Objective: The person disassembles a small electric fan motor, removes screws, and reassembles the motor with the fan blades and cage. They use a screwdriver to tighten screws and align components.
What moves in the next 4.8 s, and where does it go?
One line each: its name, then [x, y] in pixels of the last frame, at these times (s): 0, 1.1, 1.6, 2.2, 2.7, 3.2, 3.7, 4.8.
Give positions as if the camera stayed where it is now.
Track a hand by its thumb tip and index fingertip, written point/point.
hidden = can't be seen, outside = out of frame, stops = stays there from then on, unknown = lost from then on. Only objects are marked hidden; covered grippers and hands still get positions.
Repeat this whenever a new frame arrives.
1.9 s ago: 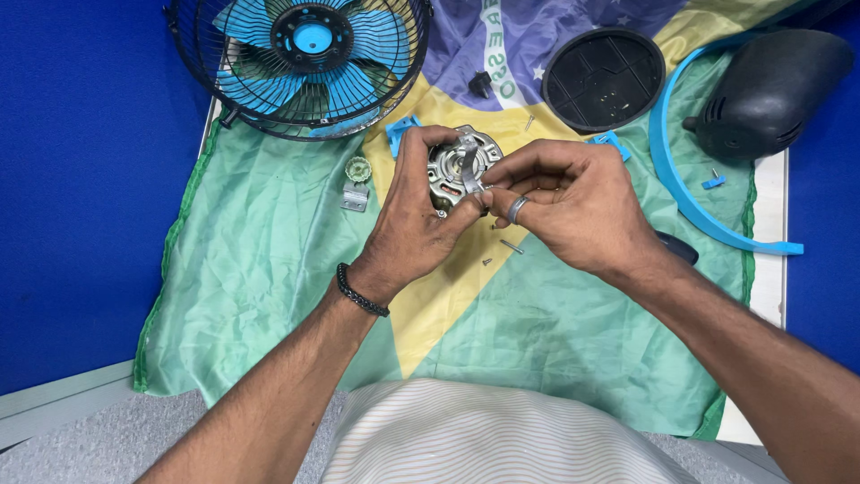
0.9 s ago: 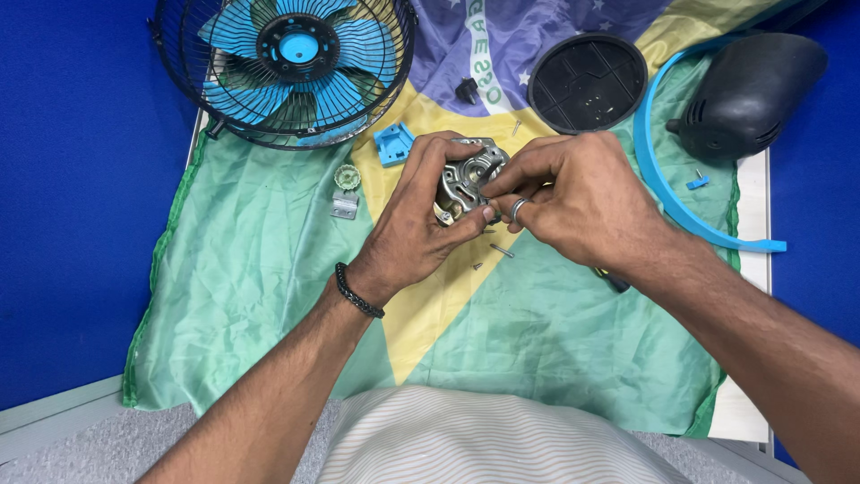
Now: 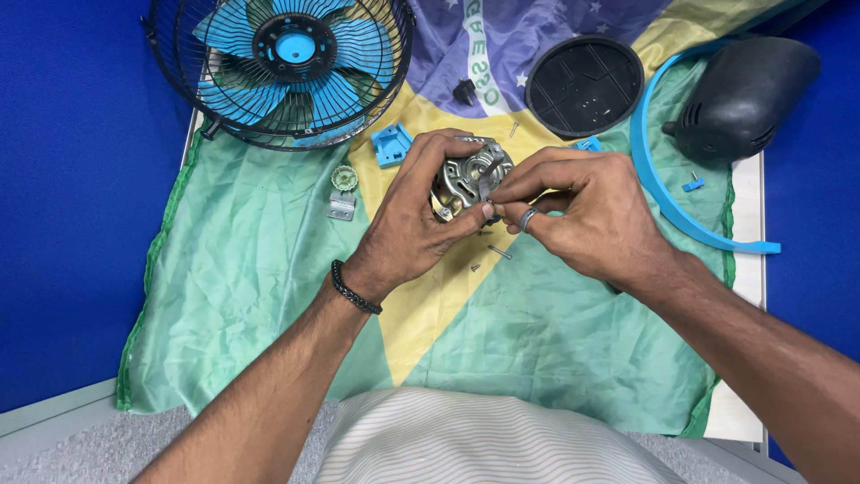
round metal fan motor: [470, 180] [483, 212] [495, 218] [498, 226] [488, 189] [450, 178] stops
curved metal strap bracket: [492, 175] hidden [527, 251] [533, 236] [540, 222] [476, 162] [457, 175] [451, 168]
left hand: [490, 211]/[476, 149] [494, 248]/[521, 181] [508, 258]/[513, 182] [502, 282]/[517, 188] [498, 239]/[487, 148] [467, 225]/[458, 125] [463, 225]/[447, 128] [458, 196]/[422, 135]
right hand: [511, 213]/[498, 198] [542, 214]/[529, 198] [526, 219]/[521, 220] [527, 279]/[525, 258] [538, 204]/[528, 187] [479, 177]/[473, 145] [461, 185]/[456, 153] [484, 173]/[480, 144]

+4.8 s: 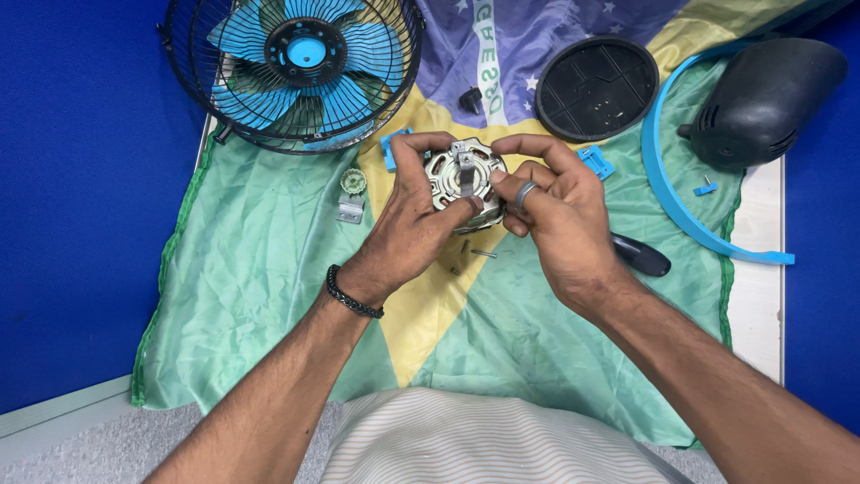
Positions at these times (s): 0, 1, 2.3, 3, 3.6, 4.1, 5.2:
round metal fan motor: [465, 184] [475, 188] [476, 194] [477, 197] [478, 196] [482, 195] [486, 199]
curved metal strap bracket: [466, 176] [471, 178] [474, 179] [478, 181] [479, 179] stops
left hand: [473, 204]/[439, 143] [472, 210]/[447, 158] [474, 210]/[449, 157] [477, 210]/[454, 159] [478, 207]/[455, 155] [478, 209]/[459, 157] [479, 206]/[464, 155]
right hand: [500, 181]/[496, 153] [493, 132]/[492, 119] [476, 151]/[443, 64] [477, 150]/[439, 59] [479, 158]/[444, 66] [497, 148]/[457, 86] [492, 151]/[493, 131]

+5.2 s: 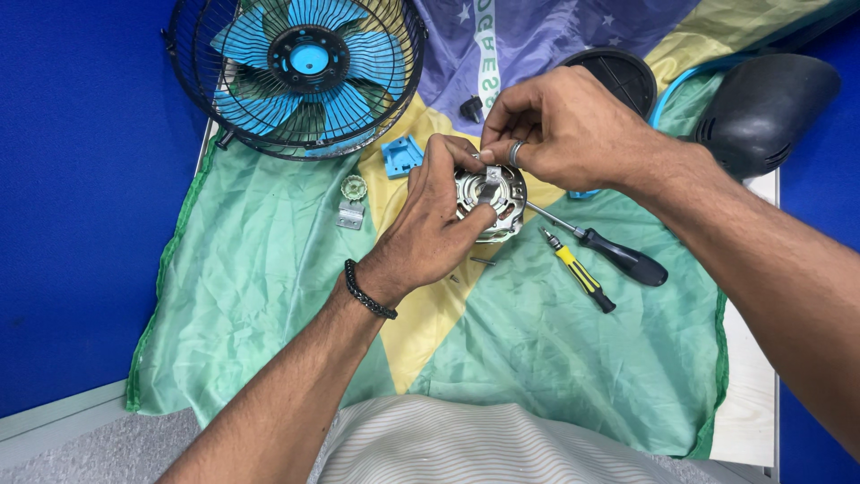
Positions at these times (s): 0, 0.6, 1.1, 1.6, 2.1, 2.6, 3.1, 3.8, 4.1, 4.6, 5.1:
curved metal strap bracket: [489, 186] [493, 187] [483, 181] [476, 167] [484, 175] [472, 179] [466, 173] [479, 182] stops
yellow and black screwdriver: [578, 270] [578, 270] [578, 270] [578, 270] [578, 270] [576, 258] [615, 205] [576, 173] [571, 168] [545, 158] [546, 155]
small silver screw: [477, 157] hidden hidden hidden [514, 166] [497, 175] [491, 168] [503, 177] stops
left hand: [483, 210]/[468, 161] [483, 213]/[471, 163] [506, 180]/[473, 146] [511, 158]/[485, 153] [517, 179]/[502, 168] [502, 184]/[497, 168] [495, 178]/[487, 163] [511, 189]/[501, 169] stops
right hand: [495, 156]/[496, 138] [491, 158]/[490, 154] [510, 157]/[497, 151] [510, 155]/[504, 152] [534, 166]/[523, 170] [587, 276]/[600, 258] [613, 229]/[628, 204] [579, 199]/[585, 162] [567, 196]/[575, 156] [555, 178]/[563, 143] [555, 168]/[596, 160]

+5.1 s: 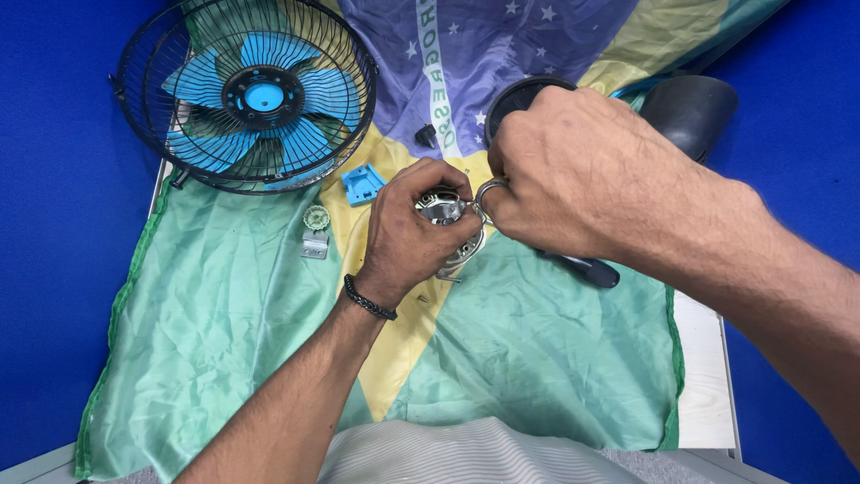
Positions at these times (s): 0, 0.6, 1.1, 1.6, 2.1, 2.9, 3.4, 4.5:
yellow and black screwdriver: [497, 183] [497, 179] [497, 164] [494, 167] [496, 173] [506, 182] [504, 179] [515, 179]
right hand: [507, 192]/[543, 182] [537, 191]/[522, 167] [495, 170]/[533, 154] [489, 181]/[514, 161] [521, 182]/[511, 154] [524, 193]/[527, 161] [520, 199]/[523, 157] [534, 197]/[536, 162]

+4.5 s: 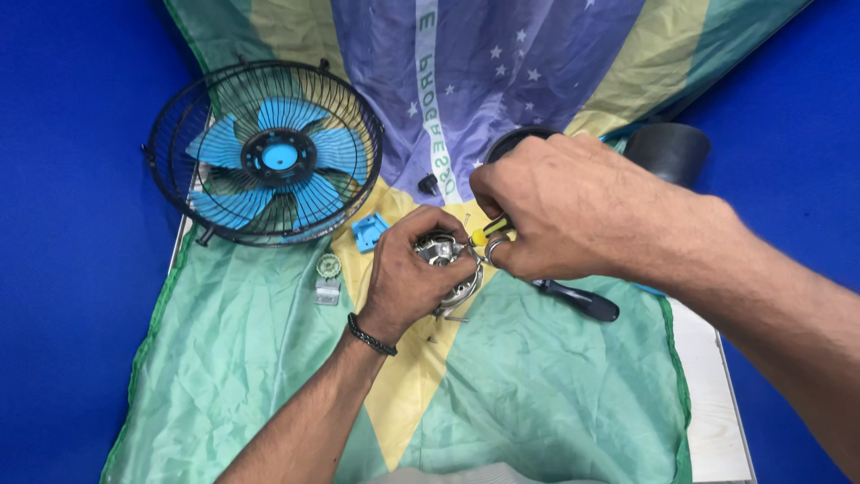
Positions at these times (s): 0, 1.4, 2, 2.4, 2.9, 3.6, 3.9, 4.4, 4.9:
right hand: [514, 242]/[514, 210] [511, 235]/[504, 216] [509, 230]/[524, 208] [513, 244]/[493, 210] [515, 228]/[509, 215] [511, 238]/[493, 213] [507, 230]/[498, 213] [483, 231]/[515, 205] [497, 232]/[505, 212]

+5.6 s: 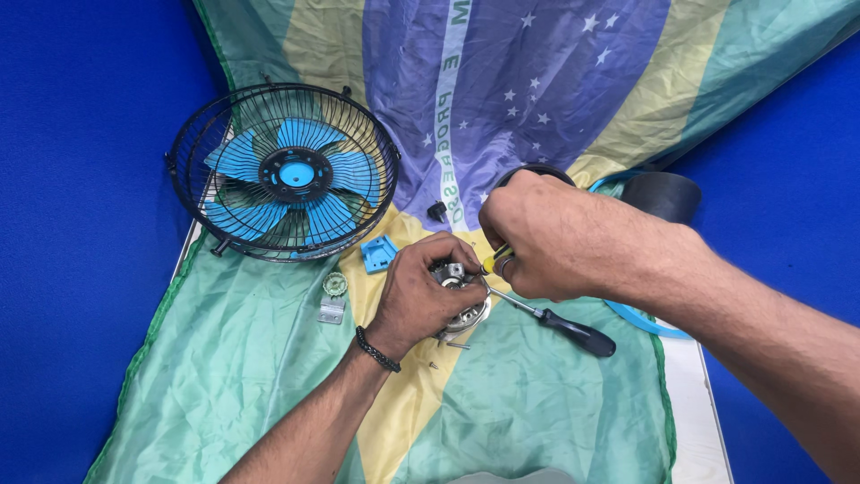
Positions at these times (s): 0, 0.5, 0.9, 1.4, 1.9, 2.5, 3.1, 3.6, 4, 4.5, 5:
round metal fan motor: [458, 297] [462, 301] [463, 301] [460, 301] [460, 301] [461, 304] [453, 304] [444, 299] [440, 298] [454, 307] [446, 294]
curved metal strap bracket: [453, 273] [456, 277] [459, 279] [454, 278] [457, 279] [458, 281] [445, 277] [427, 270] [443, 276] [450, 284] [453, 265]
yellow and black screwdriver: [499, 257] [496, 266] [494, 265] [492, 263] hidden hidden hidden [555, 279] [520, 302] [505, 312] [488, 323]
left hand: [480, 292]/[468, 277] [484, 294]/[472, 281] [485, 297]/[473, 282] [482, 295]/[469, 282] [481, 296]/[474, 284] [484, 296]/[469, 285] [476, 291]/[467, 279] [458, 279]/[453, 266] [472, 289]/[453, 262] [493, 318]/[472, 265] [454, 286]/[436, 230]
right hand: [516, 264]/[519, 244] [519, 273]/[505, 253] [496, 265]/[511, 244] [515, 273]/[500, 250] [503, 267]/[517, 243] [506, 277]/[519, 253] [501, 269]/[505, 248] [568, 285]/[557, 281] [528, 318]/[525, 297] [498, 317]/[495, 283] [452, 335]/[452, 267]

